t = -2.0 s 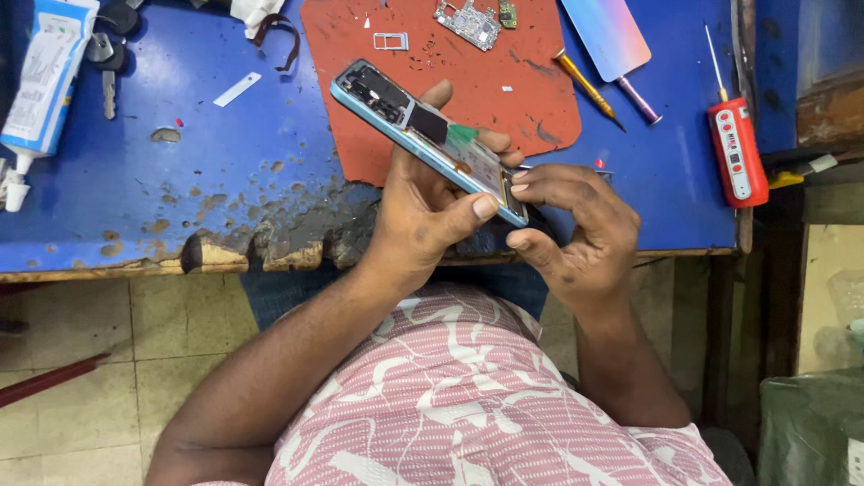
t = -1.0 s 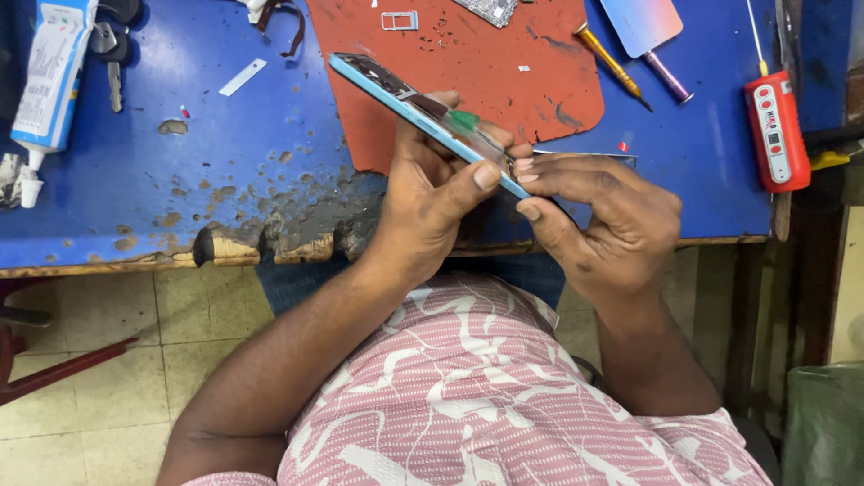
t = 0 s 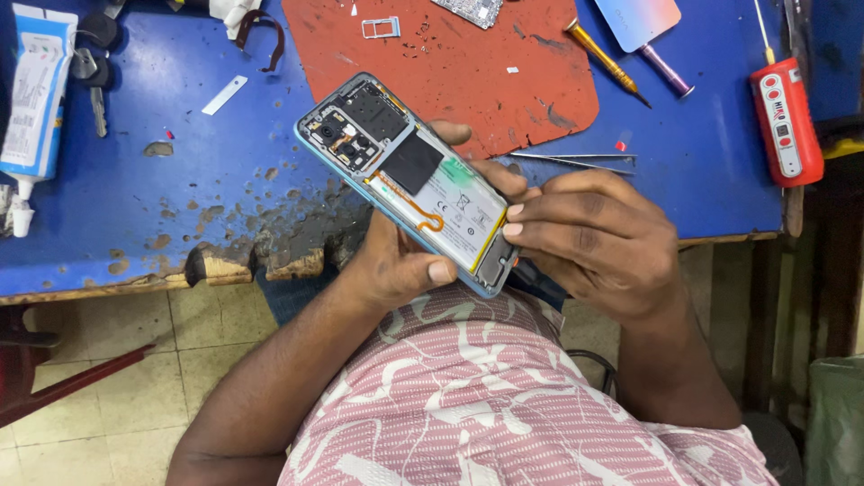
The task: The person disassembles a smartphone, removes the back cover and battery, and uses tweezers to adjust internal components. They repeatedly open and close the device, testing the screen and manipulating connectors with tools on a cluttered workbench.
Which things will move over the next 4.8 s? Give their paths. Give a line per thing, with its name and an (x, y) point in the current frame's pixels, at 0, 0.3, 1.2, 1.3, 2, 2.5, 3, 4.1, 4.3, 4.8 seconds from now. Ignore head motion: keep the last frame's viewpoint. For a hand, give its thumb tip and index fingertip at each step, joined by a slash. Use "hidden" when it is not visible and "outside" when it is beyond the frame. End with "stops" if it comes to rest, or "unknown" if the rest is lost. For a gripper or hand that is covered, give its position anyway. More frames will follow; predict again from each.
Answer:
smartphone with exposed battery: (410, 185) (408, 186) (395, 195) (397, 195) (433, 235) (439, 230) (449, 234) (531, 179) (530, 180) (518, 181)
light blue phone frame: (408, 186) (406, 188) (393, 196) (396, 196) (430, 235) (436, 230) (443, 235) (531, 179) (530, 180) (518, 181)
black motherboard cover: (362, 130) (359, 132) (338, 162) (338, 166) (391, 213) (409, 208) (426, 212) hidden hidden hidden
black loudspeaker module: (495, 259) (494, 265) (499, 242) (498, 239) (513, 289) hidden hidden hidden hidden hidden
black charging cable: (531, 271) (536, 279) (533, 282) (531, 281) hidden hidden hidden (513, 298) (511, 299) (508, 302)
left hand: (451, 266)/(458, 131) (454, 275)/(458, 140) (472, 273)/(432, 142) (470, 273)/(426, 146) (460, 331)/(462, 164) (418, 301)/(413, 116) (440, 307)/(428, 135) (488, 234)/(473, 141) (484, 217)/(483, 145) (462, 236)/(473, 141)
right hand: (506, 250)/(509, 228) (508, 254)/(511, 229) (477, 296)/(506, 247) (476, 286)/(503, 244) (458, 343)/(490, 241) (454, 298)/(453, 201) (452, 299)/(457, 200) (606, 186)/(510, 164) (604, 185)/(515, 163) (592, 188)/(493, 166)

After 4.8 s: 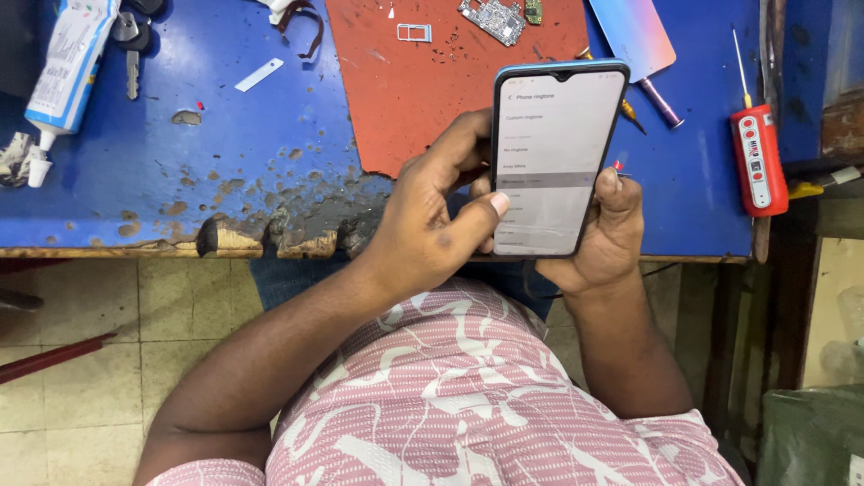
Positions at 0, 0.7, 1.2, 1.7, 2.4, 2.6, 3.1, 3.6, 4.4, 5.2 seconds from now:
smartphone with exposed battery: (553, 159) (499, 186) (499, 197) (520, 142) (555, 153) (554, 160) (549, 154) (499, 108) (427, 117) (428, 114)
light blue phone frame: (553, 159) (493, 186) (493, 197) (525, 138) (555, 153) (554, 160) (549, 154) (499, 108) (424, 120) (425, 117)
black motherboard cover: hidden (480, 165) (485, 181) hidden hidden hidden hidden hidden (383, 68) (381, 69)
black charging cable: (531, 275) hidden hidden hidden (542, 279) (538, 280) (536, 275) (543, 237) (551, 210) hidden
left hand: (503, 200)/(521, 117) (513, 220)/(484, 76) (515, 235)/(488, 92) (558, 174)/(509, 44) (497, 143)/(511, 106) (493, 150)/(505, 123) (485, 143)/(497, 112) (438, 111)/(444, 72) (485, 175)/(423, 56) (488, 185)/(402, 30)
right hand: (616, 171)/(526, 152) (485, 247)/(529, 161) (489, 258)/(512, 166) (540, 217)/(543, 138) (629, 156)/(518, 148) (622, 166)/(514, 165) (620, 168)/(513, 155) (569, 183)/(533, 127) (515, 202)/(530, 182) (599, 144)/(625, 98)

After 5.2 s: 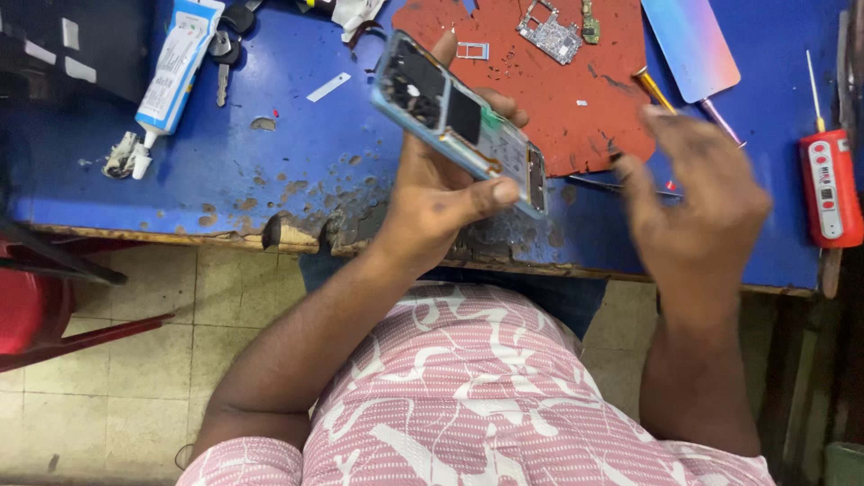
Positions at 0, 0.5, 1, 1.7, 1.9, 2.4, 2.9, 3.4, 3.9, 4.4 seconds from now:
smartphone with exposed battery: (462, 127) (494, 100) (483, 87) (488, 92) (490, 93) (485, 95) (510, 113) (545, 95) (534, 138) (520, 144)
light blue phone frame: (459, 130) (499, 96) (490, 84) (494, 88) (498, 89) (494, 86) (518, 99) (550, 83) (534, 130) (520, 139)
left hand: (516, 192)/(441, 53) (523, 91)/outside (500, 66)/outside (514, 75)/outside (516, 89)/outside (504, 135)/(462, 26) (566, 132)/(508, 63) (541, 125)/(570, 51) (527, 144)/(582, 66) (550, 143)/(604, 81)
right hand: (625, 158)/(650, 114) (537, 164)/(585, 101) (570, 153)/(619, 89) (559, 151)/(599, 109) (556, 145)/(590, 92) (529, 110)/(557, 48) (528, 96)/(599, 28) (628, 104)/(664, 43) (619, 120)/(662, 30) (611, 91)/(628, 19)

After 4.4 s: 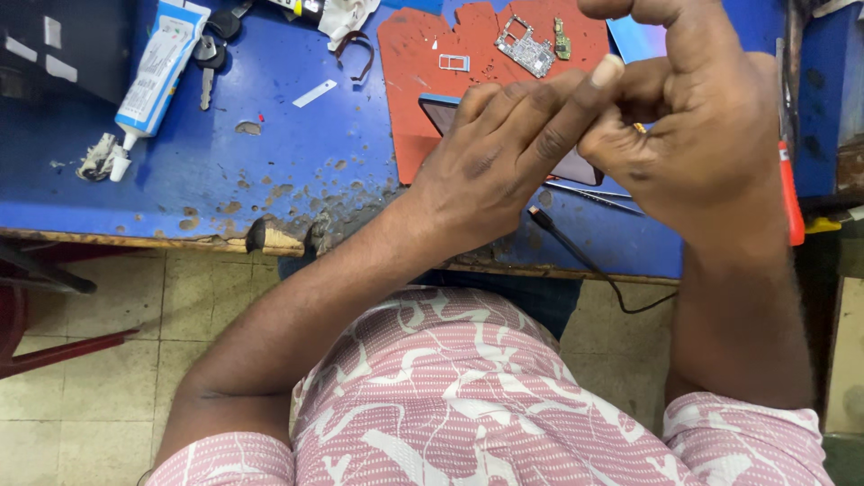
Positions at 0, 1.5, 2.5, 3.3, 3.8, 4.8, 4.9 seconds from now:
smartphone with exposed battery: (510, 139) (475, 94) (493, 121) (477, 128) (483, 139) (467, 134) (468, 135)
light blue phone frame: (510, 134) (486, 87) (506, 114) (477, 125) (482, 135) (466, 113) (467, 115)
black motherboard cover: hidden hidden hidden hidden (445, 150) (419, 128) (421, 132)
left hand: (536, 140)/(590, 75) (493, 98)/(425, 20) (521, 140)/(461, 50) (512, 133)/(557, 96) (457, 191)/(465, 83) (433, 190)/(398, 44) (424, 185)/(396, 43)
right hand: (596, 86)/(612, 18) (554, 155)/(568, 81) (546, 144)/(576, 73) (526, 164)/(571, 88) (549, 151)/(553, 144) (509, 180)/(504, 96) (508, 181)/(505, 98)

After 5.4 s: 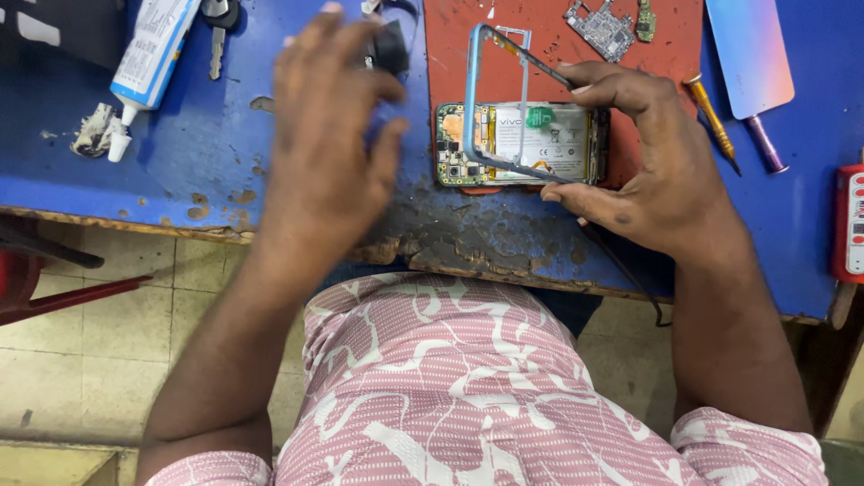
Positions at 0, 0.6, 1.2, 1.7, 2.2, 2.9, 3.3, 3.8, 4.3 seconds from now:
light blue phone frame: (529, 111) (529, 119) (655, 64) (728, 87) stops
black motherboard cover: (378, 49) (355, 84) stops
black loudspeaker module: (597, 144) (598, 147) (599, 133) (575, 155) (575, 176) (574, 181) (582, 186) (638, 170) (629, 184)
left hand: (402, 116)/(388, 90) (481, 184)/(480, 134) (506, 194)/(507, 101) (455, 163)/(516, 70) (476, 172)/(517, 63) (470, 174)/(514, 68) (472, 176)/(515, 66) (477, 184)/(522, 68) (507, 177)/(540, 131)
right hand: (548, 196)/(588, 100) (542, 199)/(592, 104) (626, 133)/(722, 37) (662, 128)/(675, 104) (590, 187)/(573, 147) (590, 199)/(555, 154) (611, 187)/(586, 153) (663, 147)/(681, 139) (652, 172)/(672, 159)

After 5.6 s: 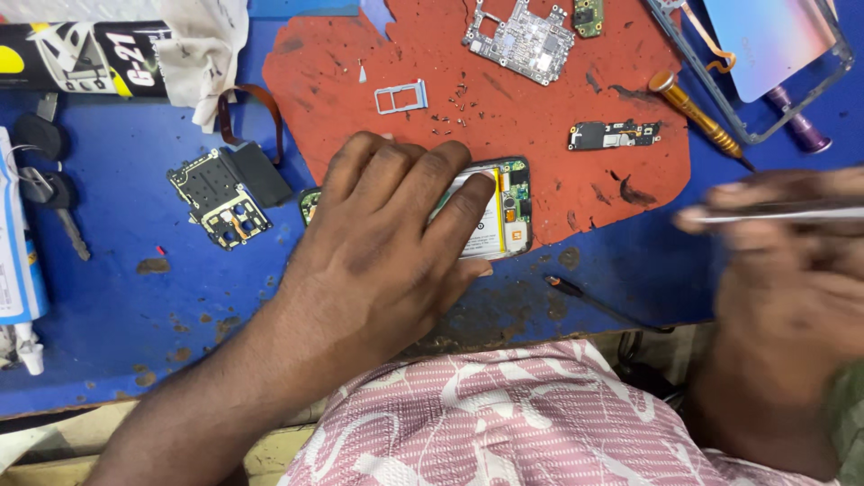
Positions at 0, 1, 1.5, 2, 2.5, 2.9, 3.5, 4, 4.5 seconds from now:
smartphone with exposed battery: (429, 212) (413, 208) stops
metal tweezers: (790, 213) (599, 278) (594, 281) (588, 277) (596, 274) (637, 224) (627, 218) (625, 215) (622, 223)
left hand: (477, 277)/(482, 181) (472, 266)/(477, 182) (470, 264)/(478, 183) (448, 256)/(482, 197) (467, 260)/(486, 196) stops
right hand: (723, 199)/(726, 210) (527, 232)/(546, 226) (523, 237)/(543, 233) (516, 232)/(534, 223) (526, 240)/(544, 233) (556, 217)/(608, 192) (547, 213)/(596, 187) (546, 212)/(597, 184) (539, 212)/(590, 195)

